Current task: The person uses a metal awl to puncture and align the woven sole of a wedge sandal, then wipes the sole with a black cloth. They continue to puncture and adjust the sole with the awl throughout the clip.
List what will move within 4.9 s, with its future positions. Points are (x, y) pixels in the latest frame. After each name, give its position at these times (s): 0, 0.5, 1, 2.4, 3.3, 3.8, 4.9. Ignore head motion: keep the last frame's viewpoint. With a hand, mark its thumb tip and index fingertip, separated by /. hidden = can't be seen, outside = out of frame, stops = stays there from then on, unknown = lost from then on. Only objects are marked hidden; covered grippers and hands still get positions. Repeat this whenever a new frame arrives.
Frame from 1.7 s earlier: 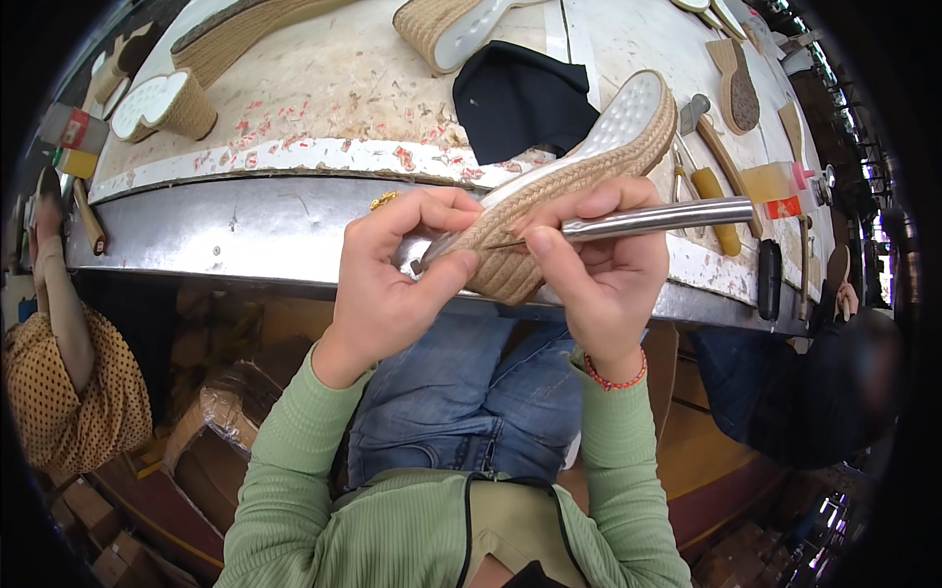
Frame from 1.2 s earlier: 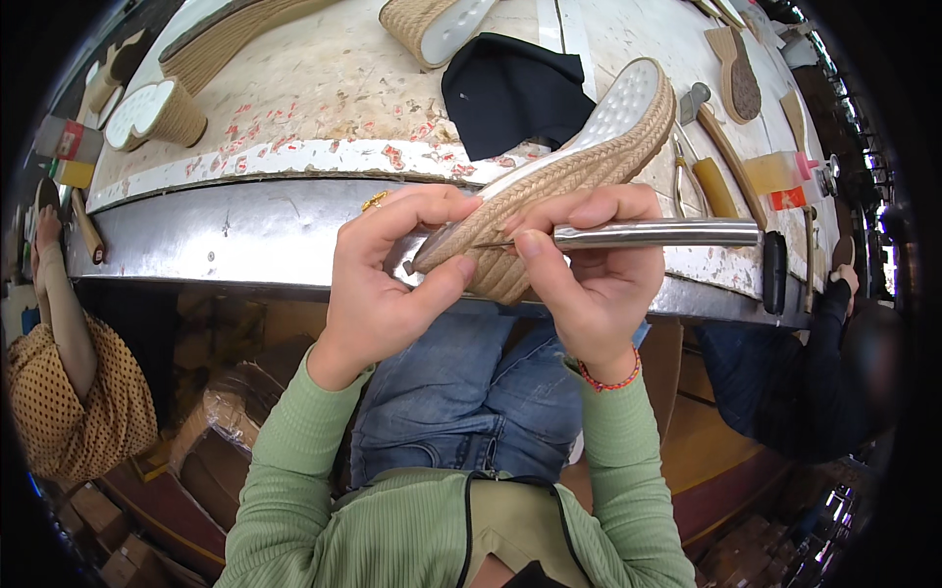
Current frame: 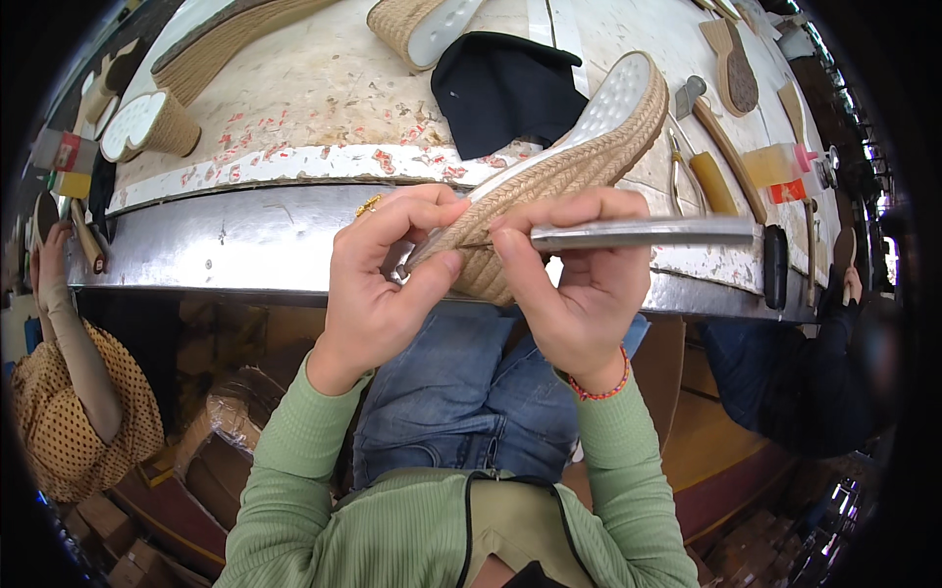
woven wedge sandal sole: (540, 184) (539, 180) (510, 188) (501, 194) (490, 192) (507, 182) (533, 179)
steel-handled awl: (626, 232) (619, 189) (604, 161) (602, 144) (592, 140) (603, 148) (621, 174)
left hand: (452, 262)/(459, 212) (437, 253)/(455, 203) (442, 254)/(458, 208) (435, 240)/(454, 201) (437, 242)/(457, 204) (437, 239)/(456, 201) (462, 238)/(468, 199)
right hand: (499, 243)/(555, 210) (501, 223)/(558, 176) (496, 208)/(544, 161) (503, 196)/(544, 150) (494, 194)/(535, 149) (503, 198)/(546, 150) (536, 204)/(576, 147)

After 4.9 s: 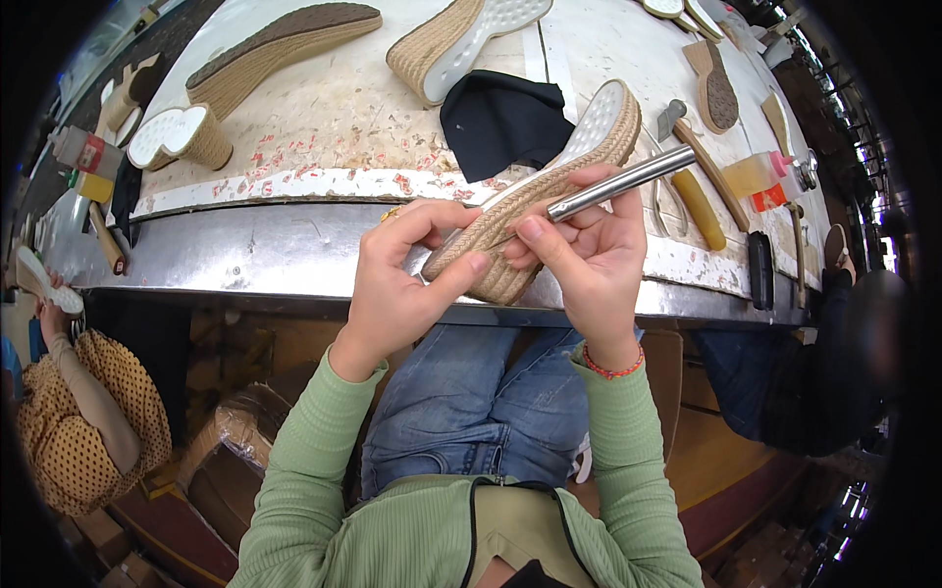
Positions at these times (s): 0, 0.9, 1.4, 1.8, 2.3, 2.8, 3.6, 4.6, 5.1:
woven wedge sandal sole: (530, 198) (531, 200) (529, 196) (514, 201) (507, 200) (513, 204) (548, 198) stops
steel-handled awl: (603, 190) (600, 204) (594, 203) (592, 175) (583, 176) (604, 176) (659, 188) (658, 186) (652, 192)
left hand: (470, 251)/(475, 217) (457, 245)/(473, 220) (457, 244)/(470, 220) (453, 242)/(468, 218) (453, 241)/(471, 219) (454, 233)/(470, 213) (509, 228)/(517, 184) (519, 219)/(539, 183) (514, 216)/(536, 182)
right hand: (533, 218)/(566, 169) (522, 225)/(561, 195) (515, 224)/(554, 194) (516, 204)/(549, 169) (500, 208)/(540, 175) (526, 193)/(564, 166) (573, 193)/(630, 165) (571, 192)/(624, 170) (567, 197)/(624, 176)

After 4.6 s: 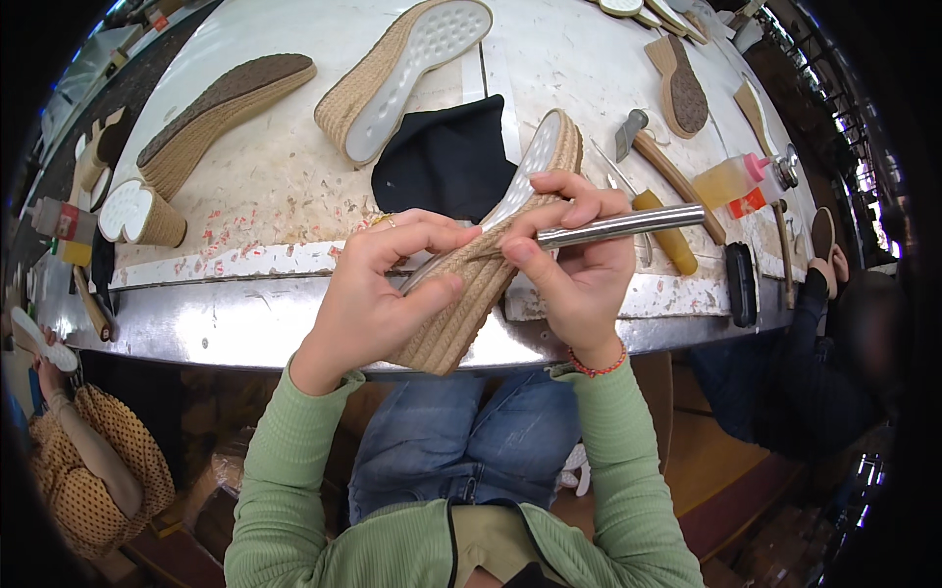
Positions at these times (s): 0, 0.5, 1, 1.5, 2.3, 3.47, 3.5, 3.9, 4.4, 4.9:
left hand: (453, 283)/(474, 240) (448, 280)/(471, 239) (447, 275)/(471, 238) (448, 273)/(470, 240) (443, 266)/(470, 238) (448, 270)/(471, 244) (448, 272)/(471, 246) (449, 271)/(468, 239) (446, 276)/(464, 240) (449, 265)/(469, 238)
right hand: (507, 247)/(563, 217) (502, 254)/(561, 226) (503, 259)/(560, 229) (504, 251)/(565, 221) (503, 254)/(563, 223) (502, 256)/(561, 220) (502, 257)/(560, 221) (503, 246)/(558, 209) (492, 241)/(550, 204) (502, 243)/(550, 202)

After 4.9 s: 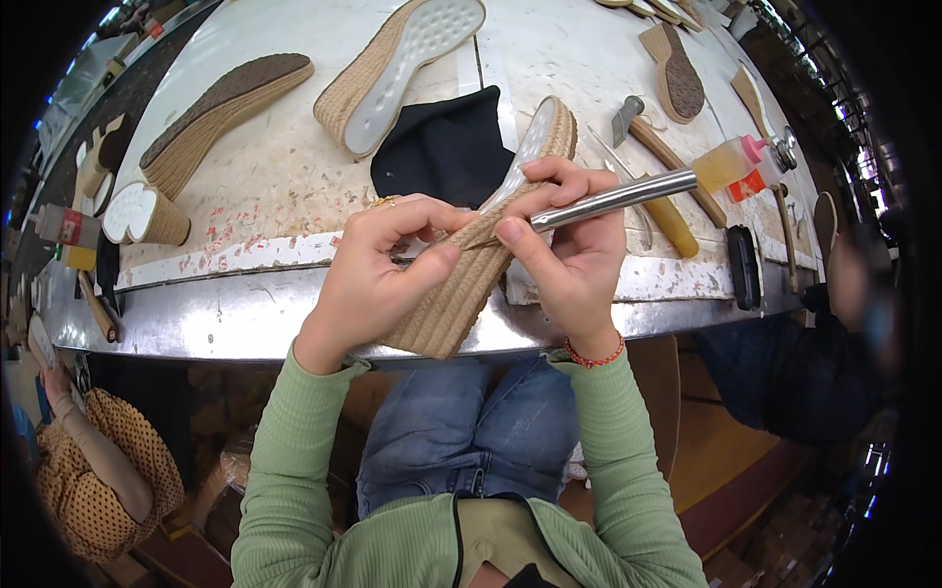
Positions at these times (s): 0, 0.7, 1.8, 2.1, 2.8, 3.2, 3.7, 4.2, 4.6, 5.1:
left hand: (450, 251)/(469, 225) (452, 246)/(468, 227) (455, 246)/(477, 219) (453, 245)/(476, 219) (454, 243)/(476, 219) (457, 237)/(477, 216) (456, 240)/(476, 219) (456, 225)/(477, 219) stops
right hand: (501, 227)/(546, 186) (502, 234)/(556, 194) (499, 232)/(559, 197) (495, 224)/(557, 197) (501, 224)/(557, 188) (507, 217)/(558, 179) (494, 209)/(544, 174) (502, 216)/(547, 176) (500, 225)/(550, 182) (488, 224)/(542, 192)

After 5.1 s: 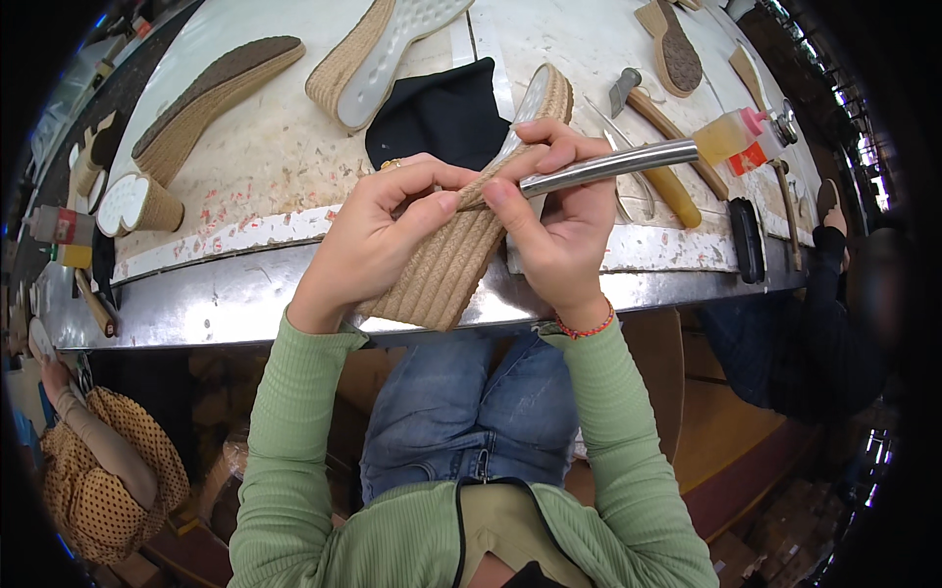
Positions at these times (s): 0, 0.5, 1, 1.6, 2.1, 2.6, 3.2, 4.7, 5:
woven wedge sandal sole: (471, 209) (485, 198) (504, 173) (494, 167) (496, 168) (516, 165) (524, 169) (531, 179) (540, 184)
steel-handled awl: (596, 169) (657, 172) (630, 155) (623, 154) (625, 153) (634, 147) (639, 154) (641, 122) (663, 127)
left hand: (454, 197)/(476, 190) (475, 207)/(480, 191) (477, 186)/(495, 163) (472, 196)/(505, 167) (477, 190)/(504, 167) (487, 207)/(506, 167) (486, 202)/(501, 168) (506, 209)/(502, 171) (506, 209)/(503, 167)
right hand: (487, 188)/(541, 154) (574, 177)/(626, 155) (530, 183)/(582, 152) (523, 174)/(580, 150) (527, 170)/(583, 146) (535, 175)/(589, 145) (533, 164)/(593, 143) (544, 151)/(583, 119) (571, 136)/(607, 114)

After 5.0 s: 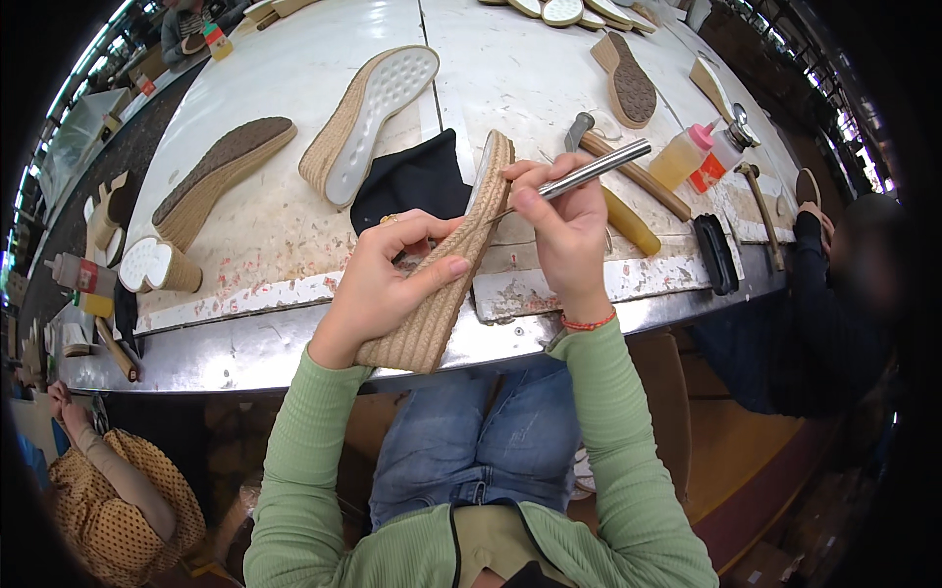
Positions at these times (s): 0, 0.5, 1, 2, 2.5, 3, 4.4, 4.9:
woven wedge sandal sole: (461, 250) (457, 252) (445, 239) (402, 274) (402, 274) (402, 274) (435, 259) (445, 276)
steel-handled awl: (584, 173) (569, 186) (633, 158) (643, 159) stops
black cloth: (411, 179) (411, 179) (411, 179) (414, 186) (350, 243) (585, 83) (756, 198) (500, 278)
left hand: (468, 266)/(465, 229) (452, 237)/(462, 224) (446, 236)/(461, 227) (396, 237)/(399, 218) (435, 67)/(441, 69) (558, 205)/(566, 181) (463, 165)/(431, 120) (445, 170)/(420, 133)
right hand: (515, 195)/(546, 169) (492, 219)/(530, 184) (576, 181)/(596, 153) (545, 177)/(538, 160) (400, 178)/(410, 69) (655, 114)/(667, 85) (763, 150)/(762, 159) (484, 257)/(495, 256)

